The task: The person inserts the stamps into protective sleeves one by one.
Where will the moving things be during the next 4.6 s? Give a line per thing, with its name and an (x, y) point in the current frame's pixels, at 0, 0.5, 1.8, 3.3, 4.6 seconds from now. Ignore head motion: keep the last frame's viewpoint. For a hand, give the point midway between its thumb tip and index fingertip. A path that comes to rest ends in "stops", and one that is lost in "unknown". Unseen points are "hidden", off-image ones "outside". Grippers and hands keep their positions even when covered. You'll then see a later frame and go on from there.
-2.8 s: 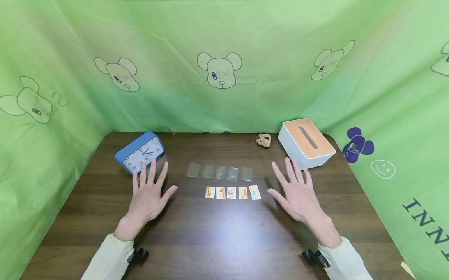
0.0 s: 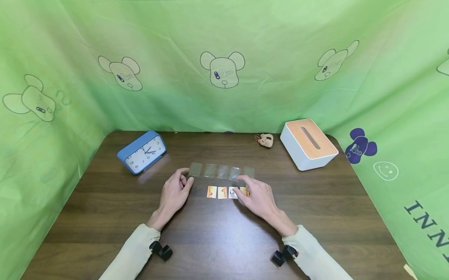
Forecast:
orange and yellow stamp: (212, 192) (212, 192) (212, 192) (218, 188) (222, 184)
left hand: (193, 174) (193, 173) (194, 171) (194, 172) (202, 176)
right hand: (238, 185) (228, 188) (215, 192) (225, 190) (229, 188)

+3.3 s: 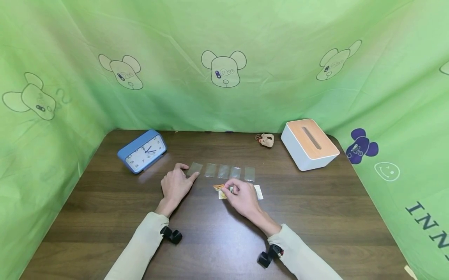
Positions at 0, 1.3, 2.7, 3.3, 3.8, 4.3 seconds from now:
orange and yellow stamp: (219, 188) (223, 184) (227, 179) (226, 181) (224, 182) (222, 185)
clear plastic stamp sleeve: (195, 170) (203, 170) (217, 183) stops
left hand: (195, 172) (203, 175) (216, 189) (217, 190) stops
right hand: (226, 190) (230, 188) (233, 182) (231, 183) (229, 186) (227, 189)

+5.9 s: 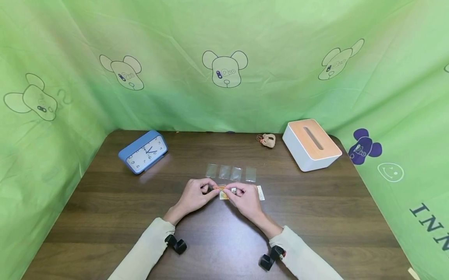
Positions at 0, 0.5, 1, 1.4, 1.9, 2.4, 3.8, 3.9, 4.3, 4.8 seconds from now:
orange and yellow stamp: (221, 187) (219, 187) (217, 184) (218, 186) (221, 186) (223, 186) (194, 167) stops
clear plastic stamp sleeve: (220, 187) (219, 187) (218, 184) (219, 186) (221, 186) (223, 186) (193, 166) (194, 168) (197, 168) (197, 166)
left hand: (221, 192) (222, 192) (221, 190) (222, 191) (220, 187) (221, 191) (191, 171) (190, 170) (197, 172) (211, 174)
right hand: (227, 191) (226, 190) (230, 186) stops

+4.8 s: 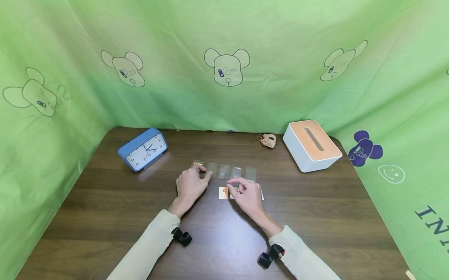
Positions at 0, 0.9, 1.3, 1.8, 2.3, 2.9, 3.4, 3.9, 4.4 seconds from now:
orange and white stamp: (224, 193) (224, 193) (223, 193) (223, 196) (221, 193) (223, 184) (225, 179) (229, 175) (228, 176)
clear plastic stamp sleeve: (212, 170) (207, 174) (207, 175) (207, 176) (211, 172) (213, 175) (216, 179) (220, 182) (221, 182)
left hand: (210, 173) (204, 176) (206, 178) (206, 179) (211, 179) (214, 181) (215, 183) (218, 186) (220, 188)
right hand: (230, 186) (227, 189) (227, 193) (229, 192) (229, 190) (232, 186) (235, 183) (241, 179) (240, 180)

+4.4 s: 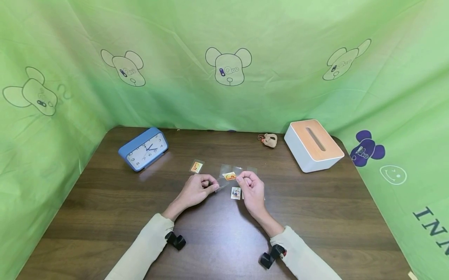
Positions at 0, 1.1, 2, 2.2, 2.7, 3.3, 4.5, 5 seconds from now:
orange and white stamp: (229, 177) (229, 176) (226, 180) (225, 180) (226, 181) (226, 182) (223, 182) (221, 183)
right hand: (241, 180) (240, 180) (236, 183) (235, 183) (236, 181) (235, 184) stops

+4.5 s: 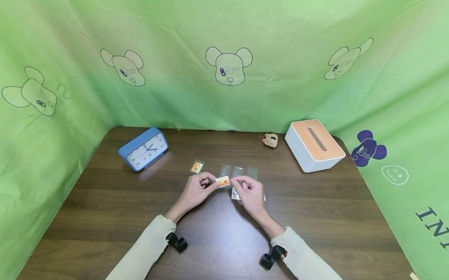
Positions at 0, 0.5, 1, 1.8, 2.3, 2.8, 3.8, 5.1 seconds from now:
orange and white stamp: (223, 182) (222, 183) (220, 179) (226, 182) (225, 181) (210, 169) (208, 171) hidden
clear plastic stamp sleeve: (222, 182) (222, 183) (220, 179) (226, 182) (225, 180) (211, 168) (208, 170) hidden
left hand: (221, 186) (221, 186) (220, 182) (223, 186) (220, 184) (207, 174) (205, 175) (224, 174)
right hand: (234, 183) (232, 184) (232, 183) (237, 183) (239, 179) (239, 179) (240, 179) (242, 188)

